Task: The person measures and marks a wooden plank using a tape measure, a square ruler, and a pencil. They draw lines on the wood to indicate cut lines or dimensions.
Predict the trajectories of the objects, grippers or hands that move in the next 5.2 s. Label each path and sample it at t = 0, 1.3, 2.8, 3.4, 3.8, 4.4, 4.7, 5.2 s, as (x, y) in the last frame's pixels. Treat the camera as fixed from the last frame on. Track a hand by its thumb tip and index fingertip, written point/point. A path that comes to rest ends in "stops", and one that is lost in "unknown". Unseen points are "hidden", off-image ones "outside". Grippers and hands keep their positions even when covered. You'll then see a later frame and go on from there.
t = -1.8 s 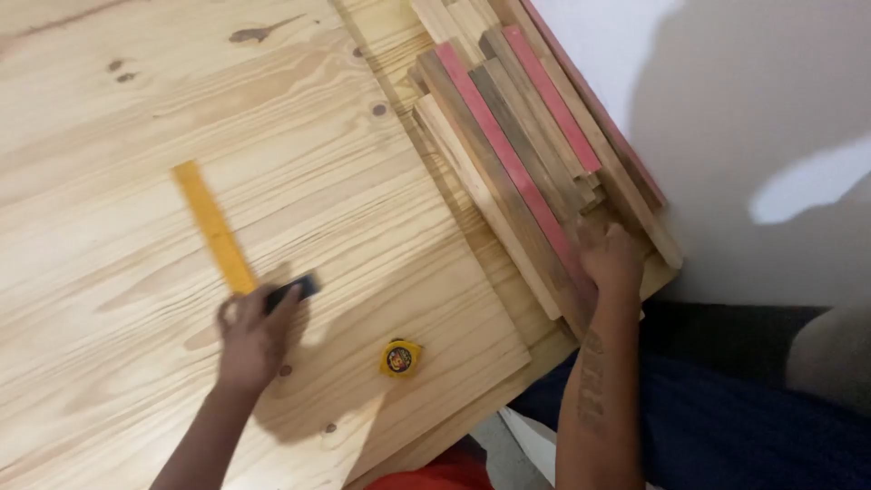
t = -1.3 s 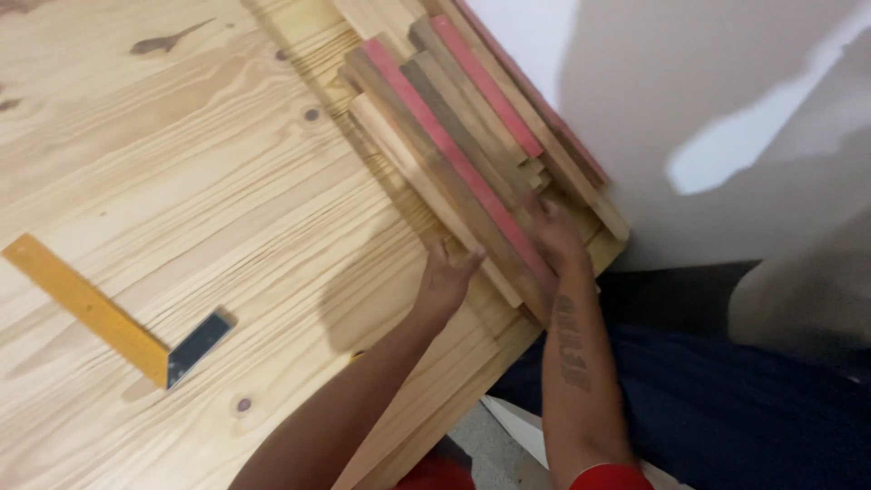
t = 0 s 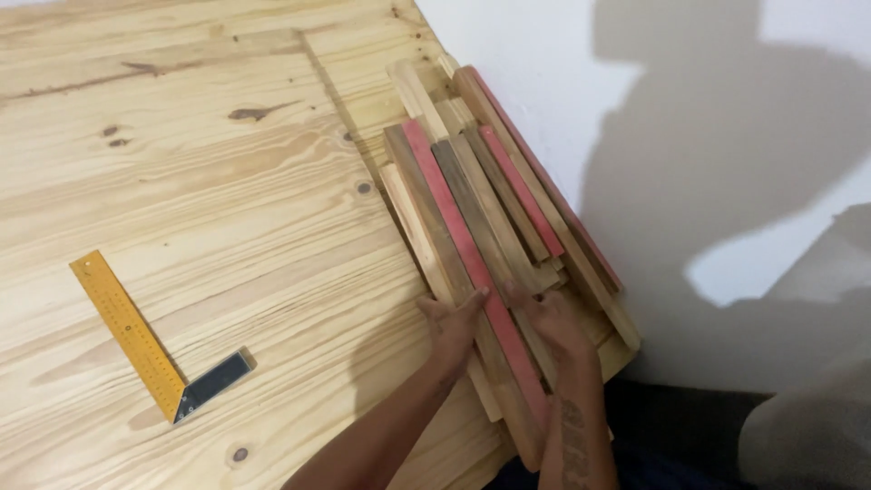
bundle of wood strips with one pink strip: (470, 265) (337, 234) (355, 229) (338, 229) (241, 261) (288, 194) stops
bundle of wood strips with two pink strips: (544, 204) (544, 204) (544, 204) (544, 204) (544, 204) (535, 189) (529, 191) (523, 192)
left hand: (487, 288)/(438, 293) (352, 240)/(310, 262) (358, 242)/(303, 252) (344, 234)/(274, 228) (232, 282)/(209, 268) (287, 303)/(233, 269) (426, 325)/(400, 275) (534, 236)/(484, 215)
right hand: (509, 273)/(516, 319) (367, 246)/(386, 263) (378, 203)/(373, 183) (364, 239)/(362, 210) (260, 274)/(261, 234) (540, 185)/(562, 186) (529, 194)/(556, 176) (523, 194)/(545, 184)

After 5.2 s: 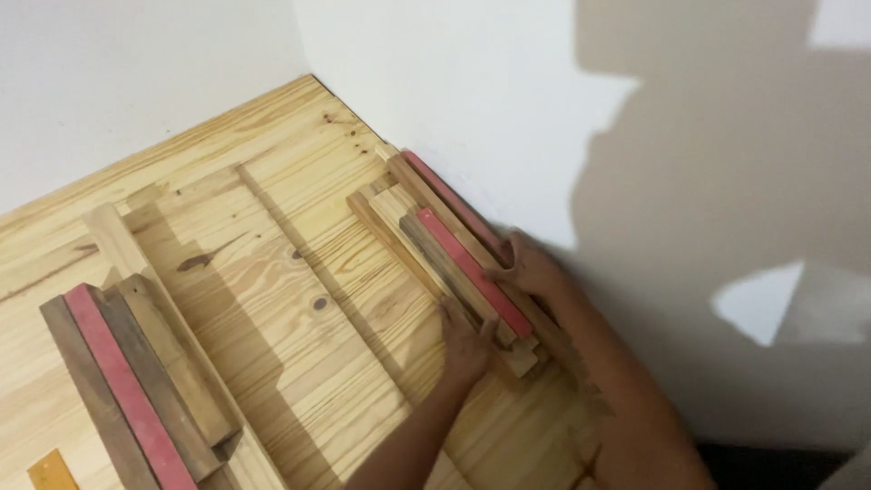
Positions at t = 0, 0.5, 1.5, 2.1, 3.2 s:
bundle of wood strips with two pink strips: (474, 269) (467, 276) (442, 295) (389, 321) (309, 370)
left hand: (498, 312)/(446, 298) (487, 322)/(439, 309) (455, 315)/(421, 316) (411, 341)/(374, 345) (327, 391)/(276, 397)
right hand: (476, 270)/(502, 247) (475, 283)/(479, 260) (459, 304)/(459, 283) (412, 338)/(411, 304) (337, 375)/(346, 331)

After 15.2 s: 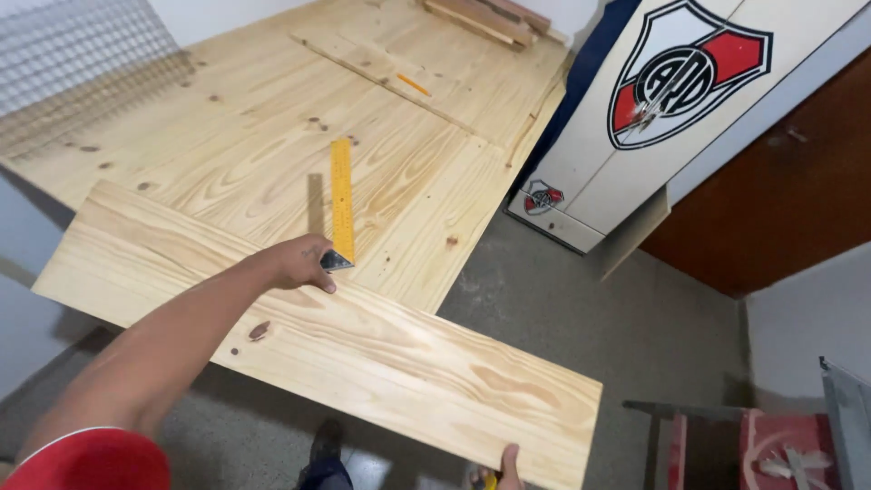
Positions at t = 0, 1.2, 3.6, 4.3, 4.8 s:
yellow try square with black handle: (342, 211) (395, 351) (489, 236) (503, 226) (502, 227)
yellow tape measure: (490, 480) (476, 380) (477, 179) (477, 179) hidden
orange carpenter pencil: (414, 84) hidden hidden (559, 154) (560, 172)
long wide pine plank: (320, 340) (354, 283) (407, 243) stops
left hand: (335, 290)/(333, 275) (394, 440)/(405, 414) (509, 262)/(501, 255) (519, 270)/(519, 245) (511, 278)/(517, 244)
right hand: (515, 444)/(485, 454) (481, 327)/(476, 339) unknown

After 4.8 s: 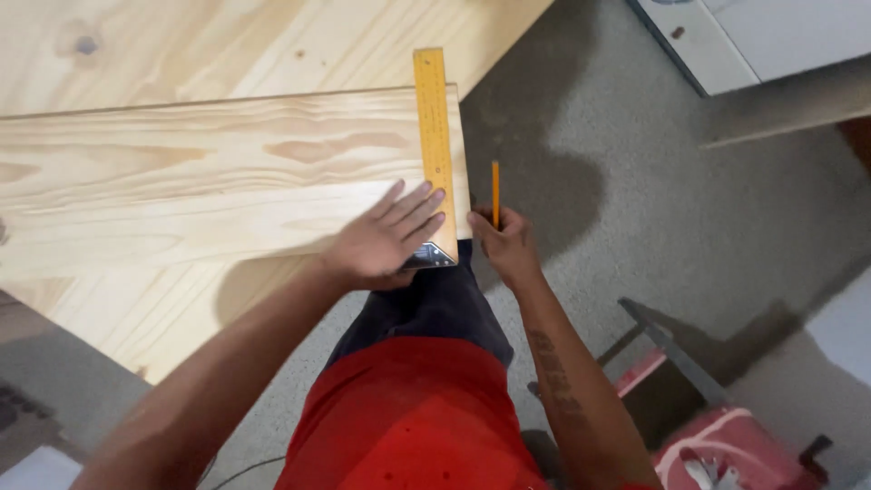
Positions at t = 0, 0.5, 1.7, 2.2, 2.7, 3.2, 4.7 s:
yellow try square with black handle: (437, 163) (440, 161) (474, 211) (440, 154) (441, 149) stops
orange carpenter pencil: (495, 196) (493, 195) (567, 262) (457, 214) (520, 224) (522, 248) (507, 254)
left hand: (413, 272)/(445, 215) (419, 268)/(449, 213) (409, 205)/(399, 207) (426, 85)/(419, 50) (435, 93)/(420, 57) (439, 106)/(437, 71) (410, 86)/(432, 72)
right hand: (468, 212)/(473, 216) (466, 214)/(473, 213) (529, 250)/(548, 230) (444, 226)/(461, 247) (503, 238)/(493, 263) (487, 235)/(500, 232) (475, 240)/(484, 234)

